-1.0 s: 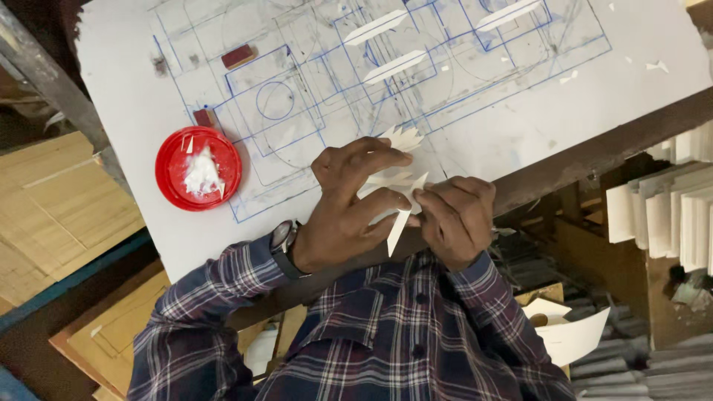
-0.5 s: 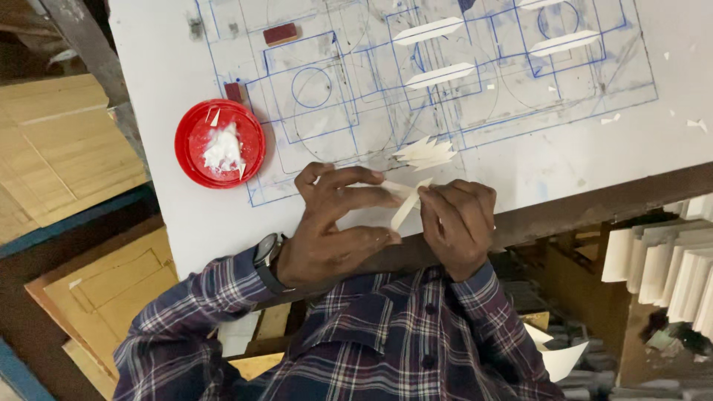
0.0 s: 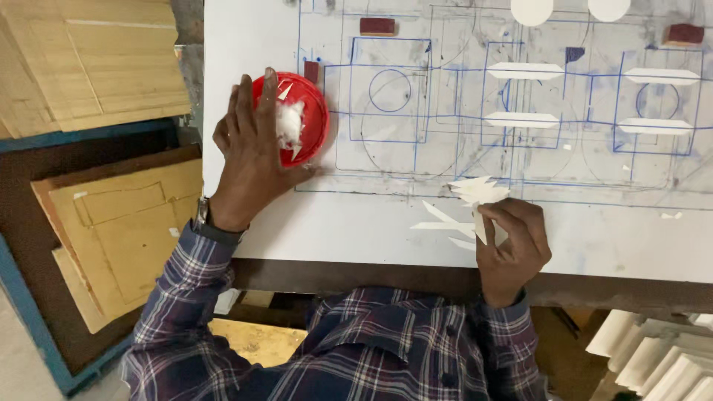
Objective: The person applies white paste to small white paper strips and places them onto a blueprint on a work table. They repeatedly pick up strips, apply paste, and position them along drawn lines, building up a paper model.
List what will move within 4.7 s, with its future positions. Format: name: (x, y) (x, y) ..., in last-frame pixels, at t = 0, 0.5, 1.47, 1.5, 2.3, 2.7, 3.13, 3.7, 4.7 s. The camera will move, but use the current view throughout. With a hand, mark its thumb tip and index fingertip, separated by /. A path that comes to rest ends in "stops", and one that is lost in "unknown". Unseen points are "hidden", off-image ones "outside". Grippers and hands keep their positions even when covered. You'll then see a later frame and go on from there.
red dish of white paste: (283, 119) (504, 119) (640, 73) stops
narrow white paper strip: (480, 224) (609, 254) (442, 193) (432, 192) (388, 78) (391, 80) (393, 80) (394, 81) (398, 99)
left hand: (318, 173)/(267, 77) (477, 188)/(529, 75) (422, 216)/(442, 172) (411, 207)/(428, 163) (361, 83)/(346, 31) (364, 80)/(350, 27) stops
right hand: (481, 208)/(487, 205) (592, 239)/(600, 238) (456, 197)/(458, 189) (448, 194)/(448, 185) (406, 115)/(409, 83) (400, 127)/(416, 85) (397, 131)/(418, 89) (406, 130)/(423, 91) (408, 133)/(423, 91)

